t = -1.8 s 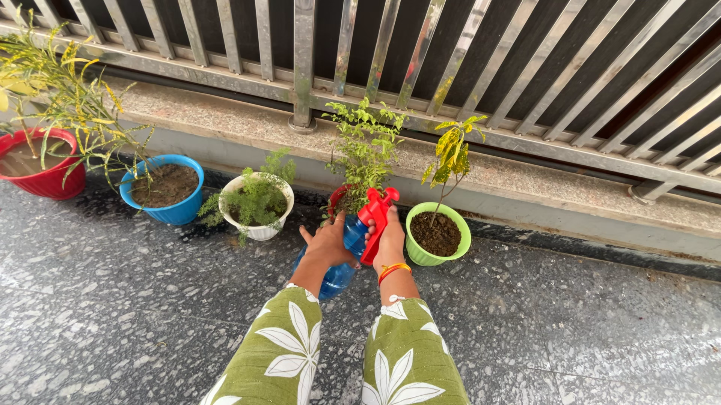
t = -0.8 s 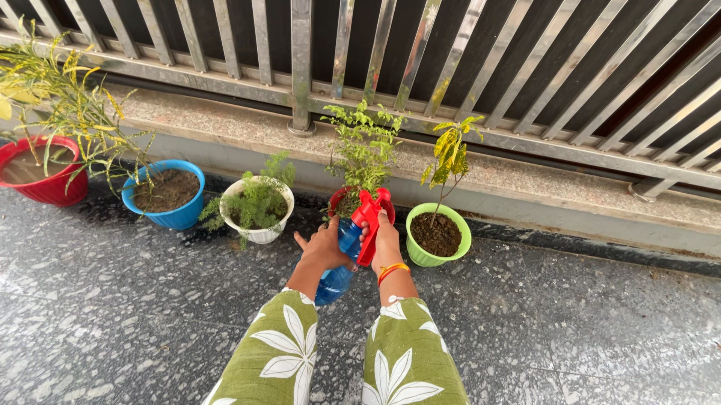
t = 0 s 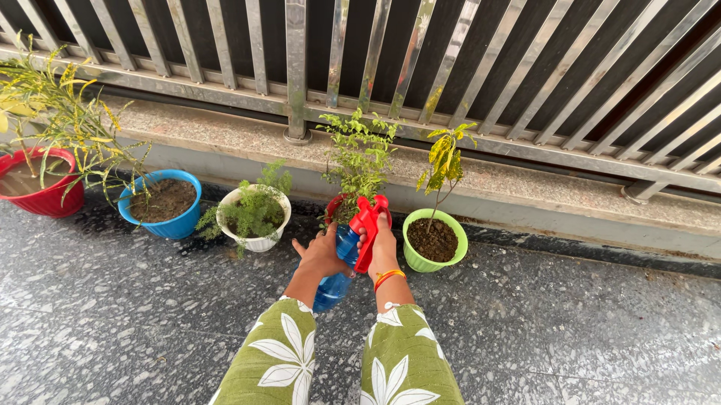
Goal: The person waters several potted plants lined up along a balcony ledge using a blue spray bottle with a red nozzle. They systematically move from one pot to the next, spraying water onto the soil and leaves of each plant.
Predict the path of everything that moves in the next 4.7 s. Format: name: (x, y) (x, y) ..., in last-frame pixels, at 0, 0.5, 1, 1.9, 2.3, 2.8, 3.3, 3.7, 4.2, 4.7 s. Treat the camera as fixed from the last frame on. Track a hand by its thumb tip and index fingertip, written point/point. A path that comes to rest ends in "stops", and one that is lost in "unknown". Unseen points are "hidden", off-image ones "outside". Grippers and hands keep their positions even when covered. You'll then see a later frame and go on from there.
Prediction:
blue spray bottle with red nozzle: (347, 251) (347, 250) (346, 251) (345, 252) (346, 251) (345, 250) (345, 252) (345, 252) (344, 251) (351, 271)
left hand: (351, 280)/(333, 222) (350, 281)/(333, 221) (350, 281)/(332, 222) (347, 281)/(331, 223) (348, 282)/(331, 223) (348, 280)/(331, 222) (347, 282)/(330, 223) (348, 281)/(330, 222) (351, 277)/(325, 223) (336, 229)/(341, 249)
right hand: (385, 215)/(366, 222) (385, 216)/(365, 225) (383, 216)/(363, 224) (384, 217)/(364, 224) (384, 217)/(363, 224) (385, 214)/(365, 224) (384, 215)/(364, 224) (390, 212)/(362, 226) (376, 211)/(357, 225) (341, 226)/(333, 245)

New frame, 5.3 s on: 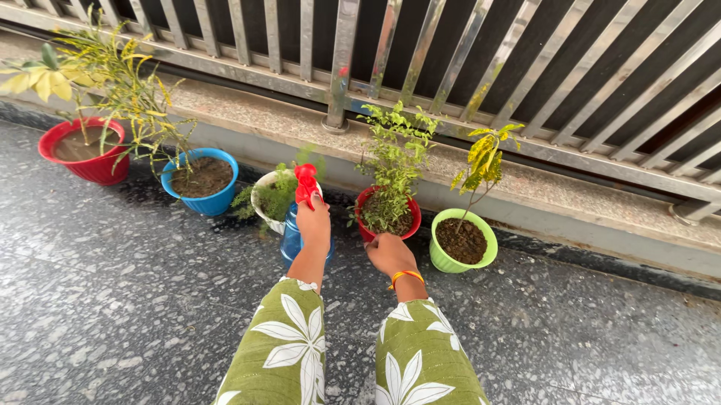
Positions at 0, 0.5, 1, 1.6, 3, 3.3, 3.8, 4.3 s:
blue spray bottle with red nozzle: (297, 223) (292, 230) (296, 231) (296, 231) (334, 238) (335, 239) (368, 196) (359, 206)
left hand: (315, 192)/(320, 200) (312, 194)/(316, 207) (319, 196)/(323, 208) (324, 196)/(325, 208) (322, 195)/(330, 209) (316, 195)/(325, 208) (339, 120)/(351, 131) (312, 156)/(328, 156)
right hand: (366, 244)/(371, 249) (358, 260)/(367, 261) (356, 264)/(369, 268) (358, 265)/(370, 272) (358, 266)/(374, 277) (364, 263)/(377, 274) (420, 211)/(400, 230) (408, 210)/(387, 209)

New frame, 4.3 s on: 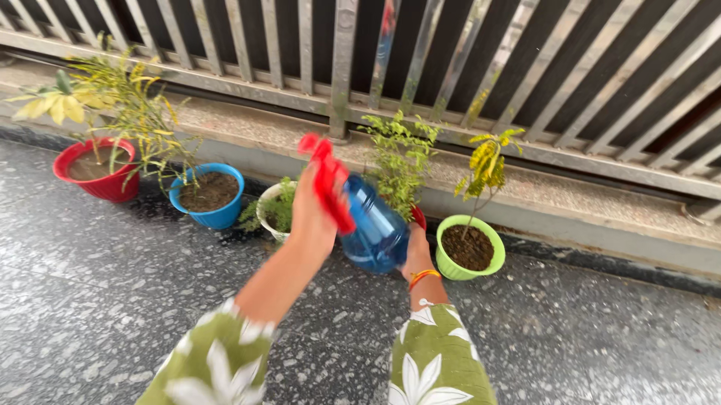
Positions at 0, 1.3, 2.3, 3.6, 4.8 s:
blue spray bottle with red nozzle: (360, 214) (169, 232) (97, 186) (205, 198) (239, 209)
left hand: (314, 166)/(330, 166) (164, 198)/(181, 202) (125, 145)/(139, 162) (190, 193)/(202, 179) (243, 227)/(242, 181)
right hand: (411, 217)/(390, 216) (196, 193)/(182, 218) (142, 136)/(115, 143) (235, 166)/(222, 177) (264, 186)/(251, 191)

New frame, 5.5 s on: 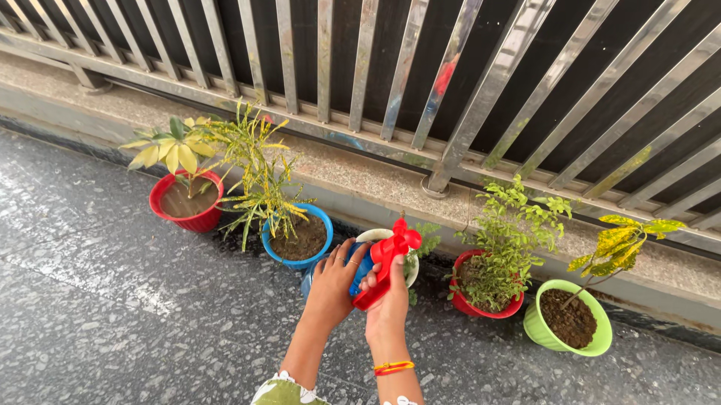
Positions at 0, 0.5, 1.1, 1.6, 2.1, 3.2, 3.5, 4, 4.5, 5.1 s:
blue spray bottle with red nozzle: (360, 273) (360, 281) (356, 301) (355, 303) (356, 302) (284, 286) (234, 260) (156, 217) (155, 231) (154, 224)
left hand: (359, 290)/(364, 243) (361, 298)/(370, 253) (357, 327)/(374, 267) (356, 327)/(372, 267) (357, 329)/(372, 266) (288, 304)/(277, 257) (244, 280)/(231, 230) (162, 235)/(164, 189) (160, 240)/(168, 198) (160, 236)/(164, 191)
right hand: (405, 259)/(383, 258) (409, 264)/(387, 265) (413, 274)/(391, 277) (410, 270)/(387, 275) (408, 271)/(389, 274) (336, 268)/(312, 294) (276, 232)/(254, 253) (187, 193)/(170, 209) (186, 198)/(171, 211) (177, 189)/(163, 203)

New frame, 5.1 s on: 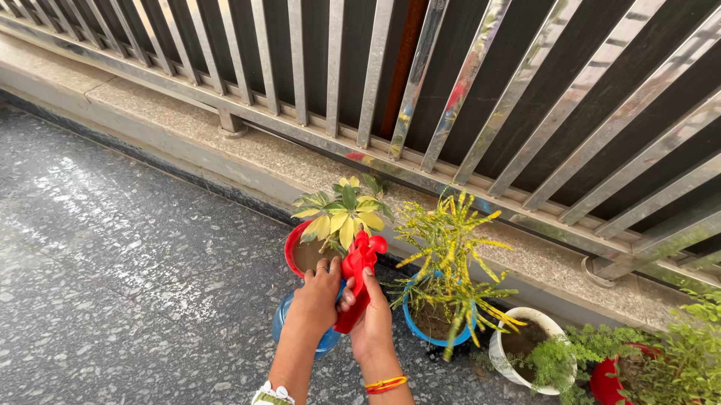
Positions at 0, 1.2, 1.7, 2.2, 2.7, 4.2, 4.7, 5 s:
blue spray bottle with red nozzle: (336, 301) (335, 299) (334, 303) (341, 296) (348, 310) (398, 334) stops
left hand: (331, 310)/(335, 257) (329, 308)/(336, 258) (328, 310)/(333, 261) (327, 320)/(338, 261) (348, 325)/(346, 272) (407, 349)/(411, 289) (409, 346)/(406, 289) (408, 346)/(405, 288)
right hand: (371, 268)/(353, 281) (374, 270)/(353, 278) (376, 271)/(353, 281) (381, 283)/(357, 297) (386, 288)/(363, 306) (452, 298)/(426, 306) (446, 292)/(421, 301) (445, 291)/(421, 300)

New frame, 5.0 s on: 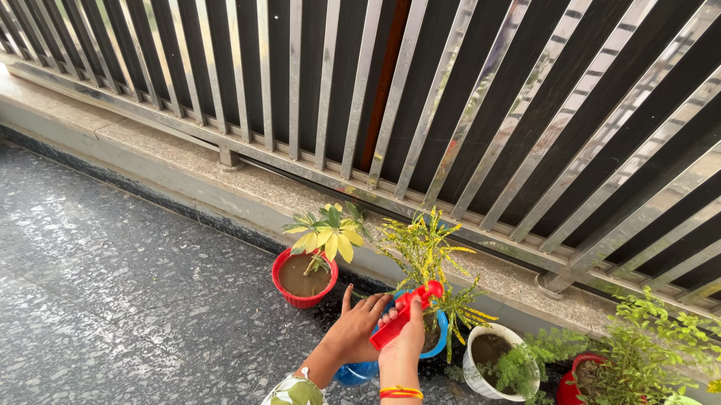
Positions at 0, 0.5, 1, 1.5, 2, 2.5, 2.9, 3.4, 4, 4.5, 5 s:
blue spray bottle with red nozzle: (376, 337) (375, 338) (374, 338) (375, 338) (375, 338) (376, 339) (375, 340) (374, 337) (372, 338) (369, 345) (362, 343)
left hand: (390, 347)/(386, 295) (390, 347)/(386, 295) (388, 349)/(386, 296) (388, 348)/(386, 296) (389, 349)/(386, 296) (388, 348)/(385, 296) (387, 347)/(385, 296) (389, 342)/(387, 296) (387, 342)/(387, 297) (387, 348)/(390, 304) (359, 328)/(377, 318)

